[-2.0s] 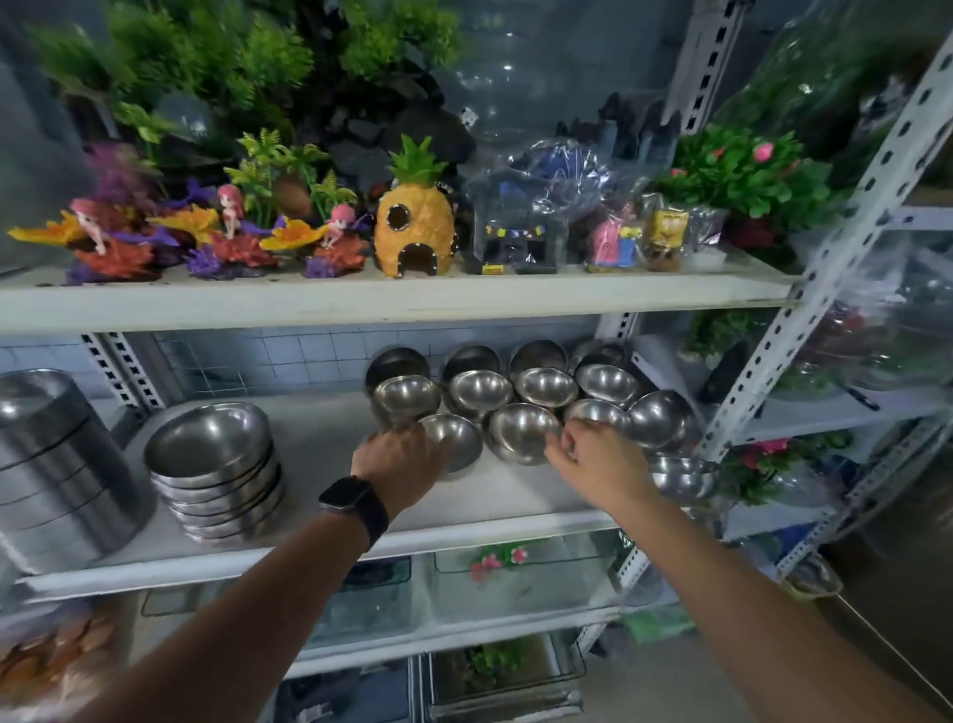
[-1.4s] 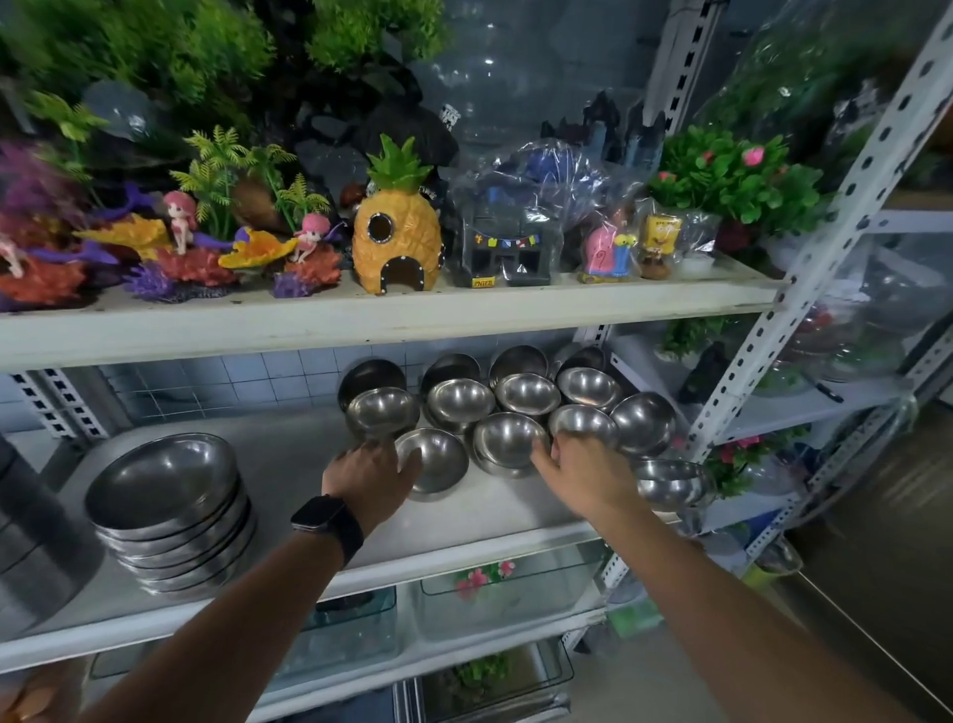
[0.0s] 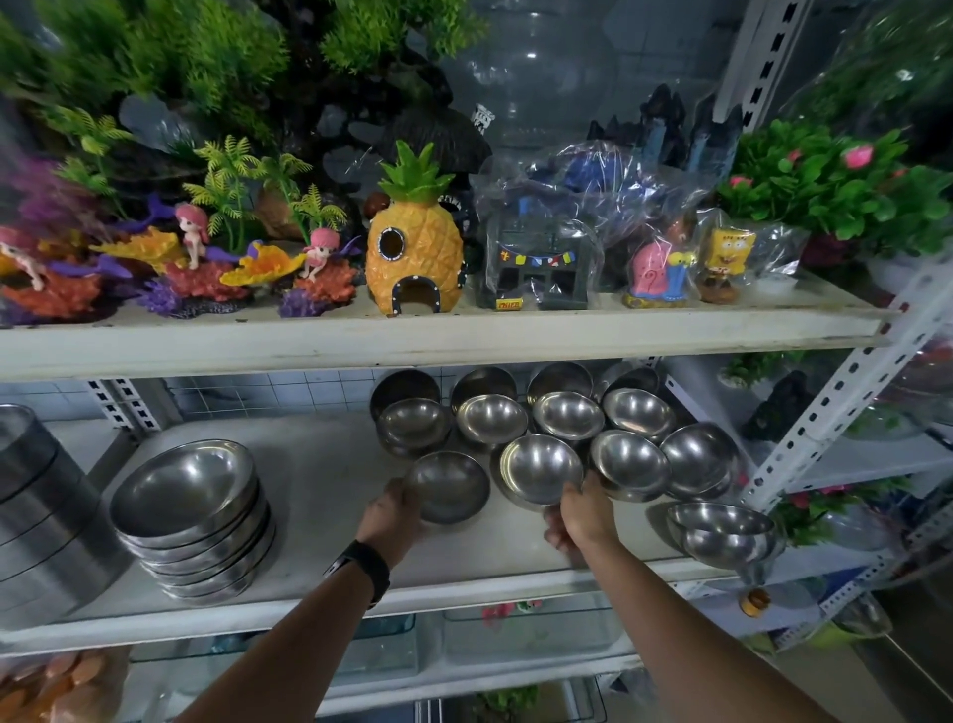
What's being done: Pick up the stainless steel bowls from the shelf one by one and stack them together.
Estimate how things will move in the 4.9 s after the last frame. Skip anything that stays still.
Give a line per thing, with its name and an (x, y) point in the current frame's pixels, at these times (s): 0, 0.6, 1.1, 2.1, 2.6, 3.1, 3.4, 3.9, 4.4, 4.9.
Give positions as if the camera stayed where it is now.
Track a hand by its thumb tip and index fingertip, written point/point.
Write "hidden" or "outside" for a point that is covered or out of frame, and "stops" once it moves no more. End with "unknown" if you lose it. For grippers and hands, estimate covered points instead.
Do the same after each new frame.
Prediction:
small stainless steel bowl: (447, 489) (416, 530) (408, 542) (414, 562) stops
small stainless steel bowl: (541, 470) (513, 464) (436, 476) (417, 523) (419, 522) (417, 522) (414, 529) stops
left hand: (408, 481)/(415, 495) (379, 510)/(387, 517) (361, 516)/(374, 527) (351, 511)/(362, 532) (352, 504)/(366, 527) (360, 507)/(378, 536) (362, 479)/(358, 494) (387, 440)/(378, 456) (390, 425)/(380, 448) (387, 433)/(382, 448)
right hand: (573, 491)/(566, 483) (551, 467)/(534, 470) (480, 463)/(467, 440) (463, 509)/(453, 494) (472, 515)/(460, 499) (449, 498)/(454, 500) (491, 452)/(507, 476) (526, 424)/(551, 440) (502, 433)/(533, 460) (507, 422)/(529, 440)

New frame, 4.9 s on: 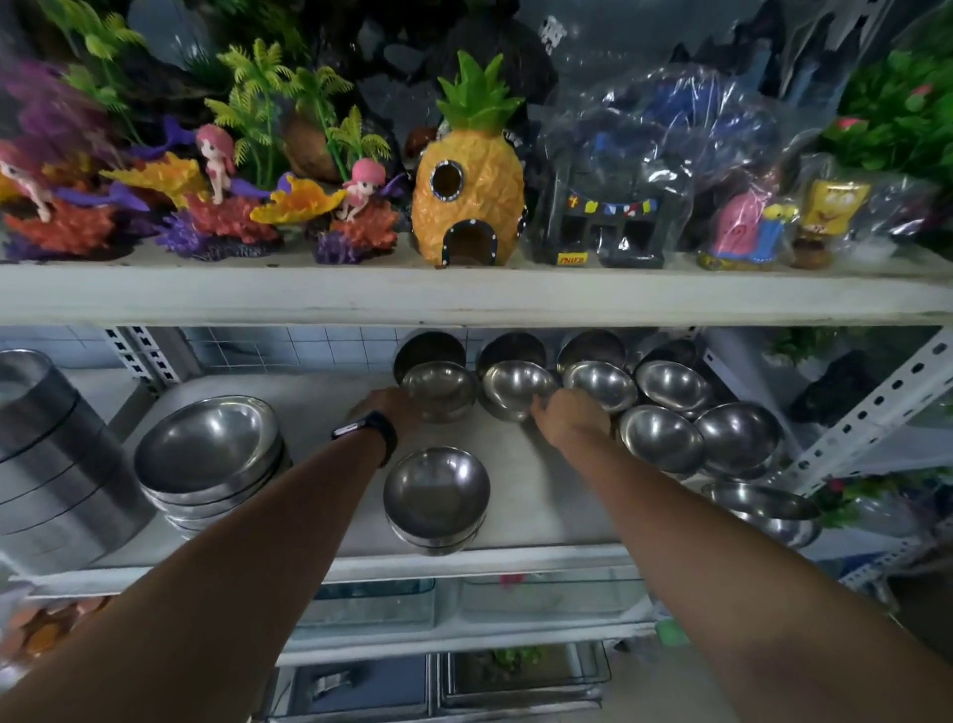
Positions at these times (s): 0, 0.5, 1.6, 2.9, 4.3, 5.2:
small stainless steel bowl: (439, 391) (441, 390) (422, 390) (437, 484) (438, 519) (438, 519)
small stainless steel bowl: (518, 389) (519, 388) (525, 388) (483, 418) (435, 473) (437, 477)
left hand: (413, 397)/(407, 411) (430, 400)/(413, 409) (374, 384)/(392, 399) (384, 448)/(389, 477) (373, 452)/(392, 483) (384, 458)/(407, 450)
right hand: (538, 391)/(559, 410) (534, 393)/(545, 422) (572, 385)/(554, 397) (541, 409)/(518, 422) (489, 453)/(487, 480) (478, 451)/(455, 445)

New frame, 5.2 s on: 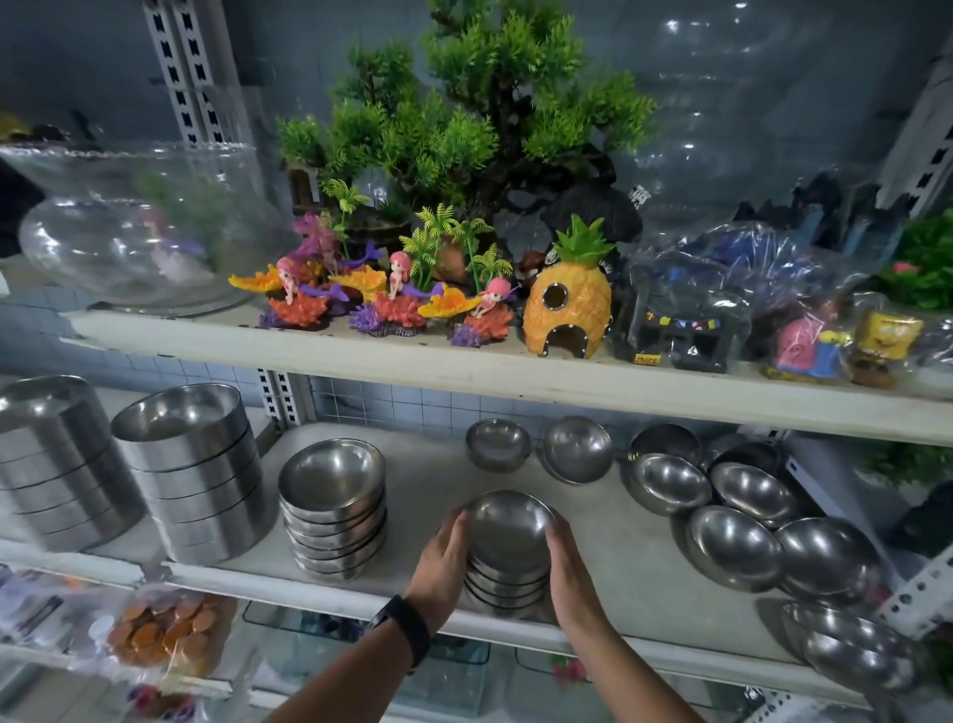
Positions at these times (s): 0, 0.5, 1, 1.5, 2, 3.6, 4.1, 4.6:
small stainless steel bowl: (576, 449) (576, 449) (576, 449) (576, 449) (576, 449) (576, 449) (563, 456) (551, 462)
left hand: (465, 511)/(484, 508) (466, 510)/(489, 504) (466, 508)/(487, 510) (469, 510)/(487, 511) (485, 451)/(475, 474) unknown
right hand: (549, 519)/(528, 510) (552, 517)/(527, 509) (552, 514)/(526, 511) (545, 523)/(530, 514) (575, 477)/(584, 498) (601, 431)/(613, 425) unknown

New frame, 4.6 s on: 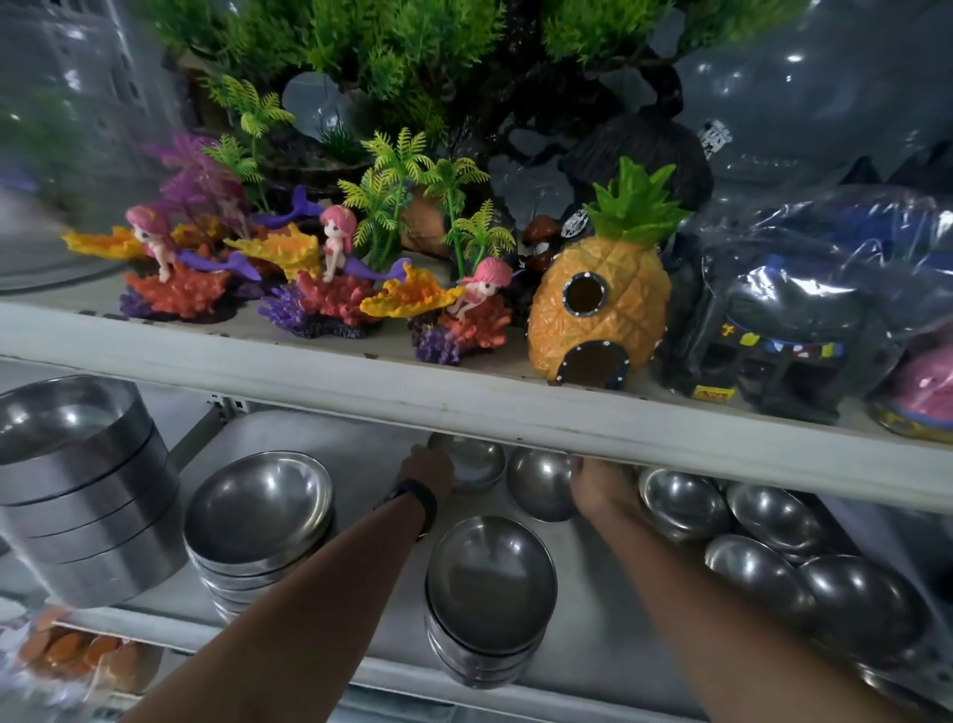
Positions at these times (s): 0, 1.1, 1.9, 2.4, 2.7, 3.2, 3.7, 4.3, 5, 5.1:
small stainless steel bowl: (469, 461) (484, 490) (497, 590) (488, 606) stops
small stainless steel bowl: (545, 483) (615, 501) (521, 539) (495, 551) (494, 557) (493, 561) (494, 557) stops
left hand: (435, 453)/(426, 461) (429, 456)/(446, 484) (440, 511)/(442, 522) (428, 514)/(435, 561) (427, 500)/(437, 543) (442, 509)/(441, 509) (431, 509)/(444, 530) (455, 503)/(454, 515) (594, 482)/(537, 483) (604, 485)/(548, 488)
right hand: (576, 454)/(584, 455) (668, 491)/(644, 491) (581, 498)/(565, 501) (543, 519)/(529, 547) (550, 517)/(535, 554) (558, 510)/(550, 505) (547, 525)/(508, 541) (558, 509)/(538, 516) (695, 510)/(723, 516) (723, 526)/(753, 534)

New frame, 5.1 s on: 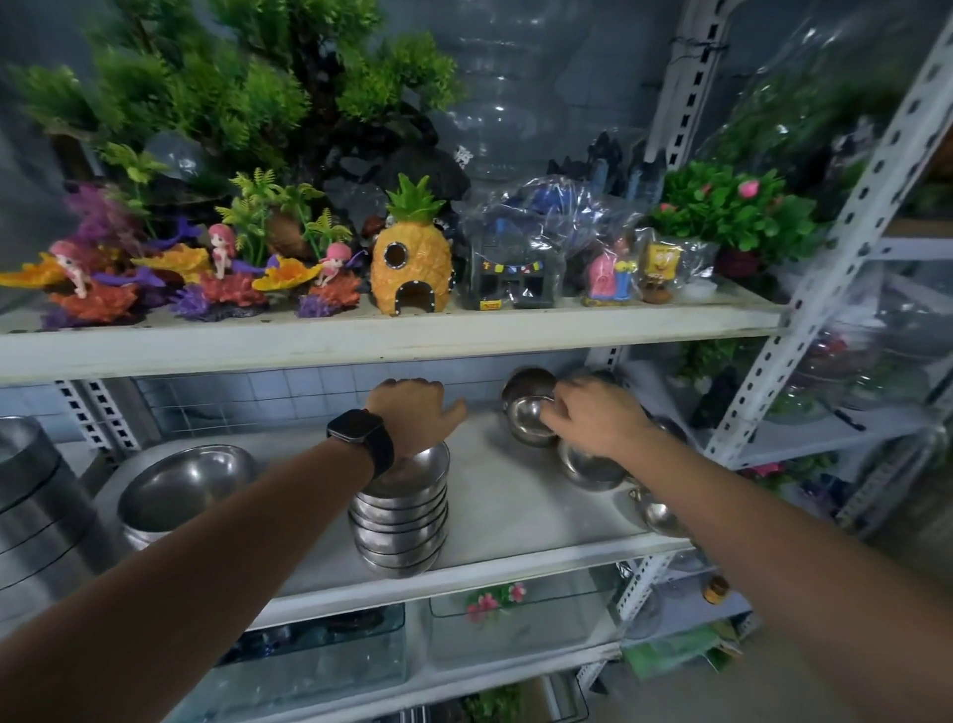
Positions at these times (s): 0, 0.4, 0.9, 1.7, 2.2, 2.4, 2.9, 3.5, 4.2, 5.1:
small stainless steel bowl: (591, 468) (591, 468) (591, 468) (591, 468) (595, 456) (598, 455) (585, 468) (566, 495) (560, 501) (561, 508)
small stainless steel bowl: (658, 513) (658, 513) (658, 513) (658, 513) (680, 504) (681, 502) (673, 506) (673, 506) (663, 511) (608, 459)
left hand: (461, 397)/(426, 413) (560, 420)/(532, 442) (618, 457)/(591, 479) (594, 451)/(563, 467) (591, 449)/(571, 458) (587, 447)/(566, 448) (557, 463)/(556, 467) (525, 477)/(537, 487) (517, 483)/(528, 487) (516, 483)/(526, 491)
right hand: (540, 402)/(563, 405) (626, 422)/(645, 426) (676, 449)/(704, 466) (699, 469)/(726, 511) (718, 484)/(698, 488) (725, 480)/(703, 475) (706, 491)/(694, 479) (701, 486)/(684, 480) (690, 494)/(678, 485) (643, 441)/(626, 426)

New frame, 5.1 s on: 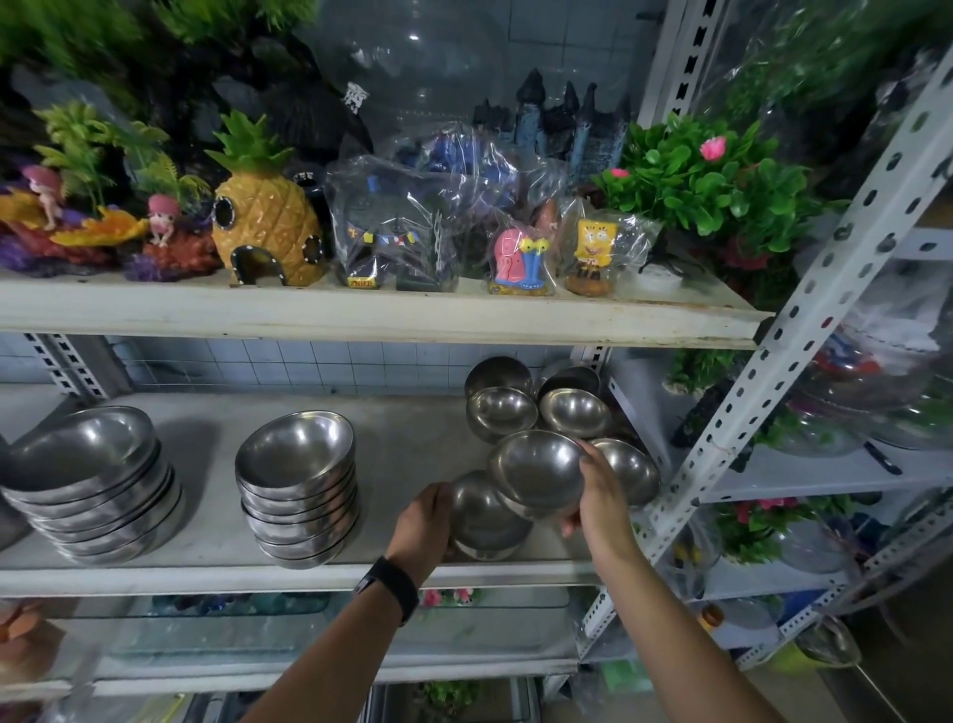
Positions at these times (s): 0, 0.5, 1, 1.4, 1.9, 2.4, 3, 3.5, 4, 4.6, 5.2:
small stainless steel bowl: (485, 519) (481, 538) stops
small stainless steel bowl: (539, 473) (501, 493) (489, 502) stops
small stainless steel bowl: (502, 413) (502, 413) (502, 413) (502, 413) (502, 413) (502, 413) (502, 413) (502, 413) (501, 411) (492, 421) (481, 417)
small stainless steel bowl: (627, 471) (627, 471) (627, 471) (627, 471) (627, 471) (627, 471) (627, 471) (627, 471) (616, 466) (605, 472) (591, 431)
left hand: (443, 484)/(457, 493) (437, 487)/(451, 495) (428, 494)/(449, 504) (426, 495)/(447, 505) (428, 496)/(447, 503) (449, 418)/(436, 452) (504, 410)/(481, 431) (491, 410)/(471, 427) (491, 423)/(476, 431) (469, 419)/(469, 438) (449, 397)/(454, 408)
right hand: (587, 457)/(573, 436) (546, 475)/(531, 461) (532, 485)/(519, 470) (527, 490)/(514, 471) (531, 488)/(525, 477) (560, 441)/(574, 468) (618, 451)/(640, 481) (630, 472)/(636, 468) (633, 484)/(642, 527) (641, 502)/(621, 513) (631, 438)/(608, 459)

